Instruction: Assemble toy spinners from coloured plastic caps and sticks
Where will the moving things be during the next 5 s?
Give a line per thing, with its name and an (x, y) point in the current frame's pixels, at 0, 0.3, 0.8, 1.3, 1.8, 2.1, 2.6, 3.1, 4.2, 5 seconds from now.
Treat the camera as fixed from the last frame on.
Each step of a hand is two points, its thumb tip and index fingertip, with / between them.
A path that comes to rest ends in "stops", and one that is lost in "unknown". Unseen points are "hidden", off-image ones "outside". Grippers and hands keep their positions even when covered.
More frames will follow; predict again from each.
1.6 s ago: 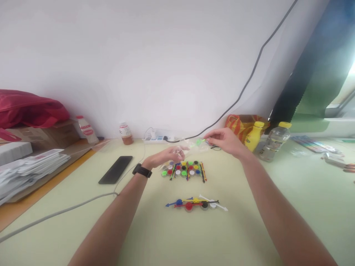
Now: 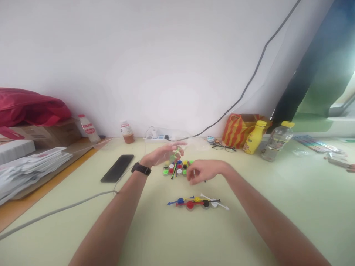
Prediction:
clear plastic bag: (186, 147) (186, 147) (186, 147) (187, 149) (186, 157) (185, 158) (185, 157) (184, 156) (185, 157) (187, 147)
green arrow spinner: (174, 157) (173, 157) (173, 157) (174, 160) (181, 163) (180, 164) (180, 165) (181, 163) (182, 163) (176, 151)
blue arrow spinner: (181, 201) (180, 202) (171, 189) (210, 133) (199, 150) (197, 148) (193, 153) (195, 154) (189, 162) hidden
left hand: (177, 147)/(187, 144) (176, 144)/(187, 144) (178, 147)/(188, 146) (181, 152)/(191, 150) (190, 158)/(201, 154) (191, 156)/(201, 153) (192, 156)/(202, 153) (190, 155)/(199, 150) (190, 144)/(199, 158) (182, 145)/(181, 143)
right hand: (191, 186)/(191, 183) (182, 211)/(185, 203) (176, 187)/(177, 192) (212, 133)/(212, 136) (204, 145)/(202, 145) (203, 141)/(202, 143) (199, 148)/(197, 149) (205, 146)/(203, 146) (200, 144)/(204, 143) (188, 194)/(184, 194)

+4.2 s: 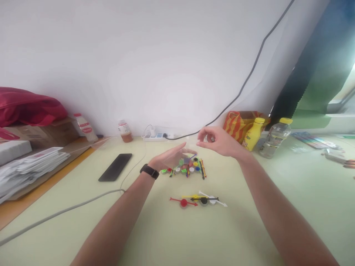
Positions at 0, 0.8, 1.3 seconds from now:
clear plastic bag: (183, 156) (185, 145) (188, 146)
green arrow spinner: (180, 162) (174, 150) hidden
yellow arrow spinner: (196, 197) (192, 193) (207, 129)
left hand: (187, 142)/(197, 156) (179, 144)/(178, 142) (187, 158)/(189, 151)
right hand: (198, 142)/(201, 141) (186, 192)/(183, 192) (213, 122)/(215, 120)

